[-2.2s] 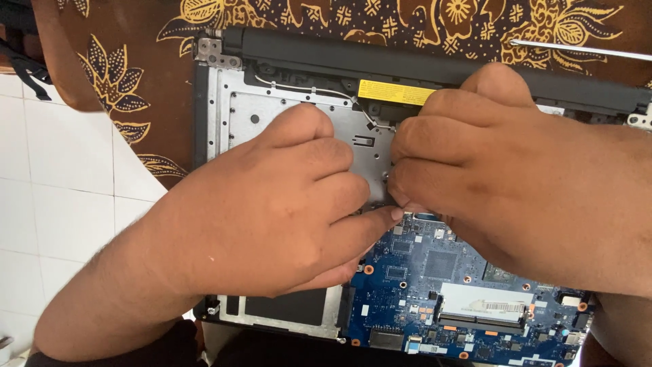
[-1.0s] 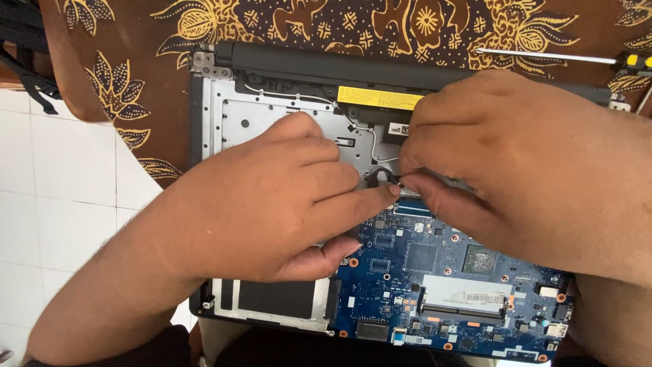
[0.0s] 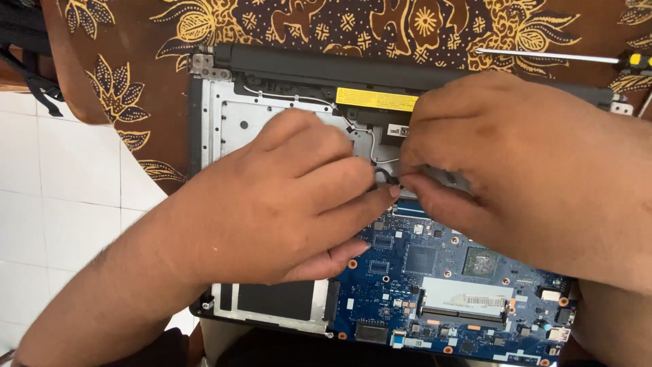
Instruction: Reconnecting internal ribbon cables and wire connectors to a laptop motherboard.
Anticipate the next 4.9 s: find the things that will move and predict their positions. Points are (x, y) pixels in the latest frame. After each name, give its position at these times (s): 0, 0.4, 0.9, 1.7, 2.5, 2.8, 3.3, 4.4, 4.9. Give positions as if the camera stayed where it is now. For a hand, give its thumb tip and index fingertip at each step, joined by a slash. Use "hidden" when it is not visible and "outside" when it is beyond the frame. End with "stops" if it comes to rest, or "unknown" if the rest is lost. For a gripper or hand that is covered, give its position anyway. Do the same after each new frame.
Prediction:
thin black and white wire: (402, 187) (404, 186) (407, 186) (396, 188) (398, 188) (396, 188) (397, 191) (388, 194) (393, 195)
left hand: (365, 239)/(382, 191) (363, 245)/(387, 198) (361, 246)/(386, 196) (367, 251)/(381, 198) (353, 251)/(369, 193) (364, 262)/(380, 202) (370, 276)/(381, 210) (356, 188)/(344, 184) (381, 213)/(352, 212)
right hand: (409, 185)/(420, 181) (401, 181)/(422, 185) (421, 171)/(403, 176) (398, 184)/(414, 193) (407, 168)/(413, 178) (402, 165)/(416, 179) (401, 176)/(409, 176) (406, 182)/(392, 171) (431, 176)/(399, 178)

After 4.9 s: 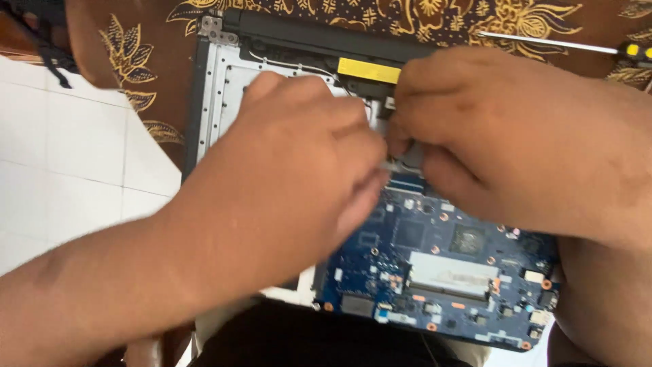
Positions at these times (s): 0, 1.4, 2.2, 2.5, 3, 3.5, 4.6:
left hand: (380, 179)/(352, 176) (386, 179)/(379, 187) (380, 172)/(377, 187) (385, 177)/(385, 185) (395, 174)/(393, 180) (389, 174)/(394, 176) (392, 171)/(390, 180)
right hand: (431, 148)/(400, 150) (421, 141)/(420, 163) (417, 137)/(418, 156) (416, 142)/(416, 159) (412, 142)/(410, 156) (415, 137)/(421, 153) (410, 132)/(427, 156)

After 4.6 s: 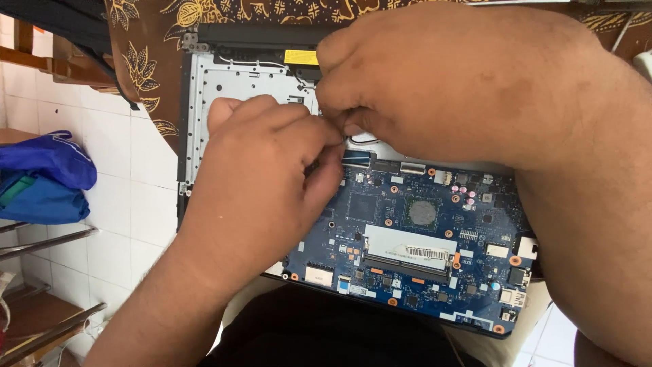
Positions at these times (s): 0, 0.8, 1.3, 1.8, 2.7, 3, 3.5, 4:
left hand: (331, 149)/(329, 157) (337, 152)/(328, 163) (332, 155)/(334, 165) (317, 149)/(318, 177) (300, 180)/(317, 153) (313, 192)/(313, 174) (321, 200)/(319, 171) (326, 200)/(330, 160)
right hand: (353, 113)/(377, 135) (368, 115)/(372, 135) (370, 121)/(372, 137) (357, 120)/(370, 133) (354, 111)/(349, 121) (367, 147)/(372, 147) (371, 171)/(377, 150) (375, 171)/(381, 150)

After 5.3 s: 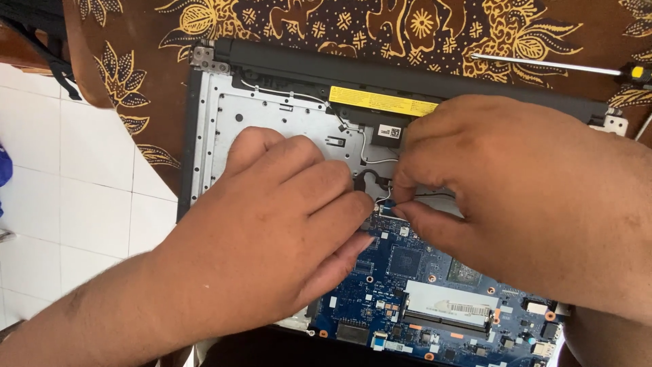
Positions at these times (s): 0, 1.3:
left hand: (367, 239)/(351, 214) (358, 240)/(393, 215)

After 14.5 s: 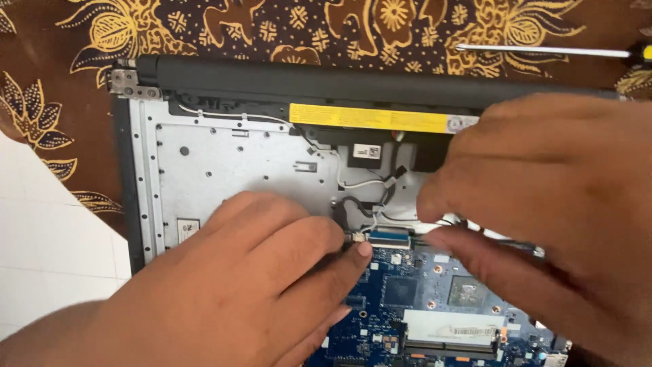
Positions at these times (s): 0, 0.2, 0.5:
left hand: (347, 306)/(361, 248) (359, 317)/(360, 246) (390, 318)/(386, 264)

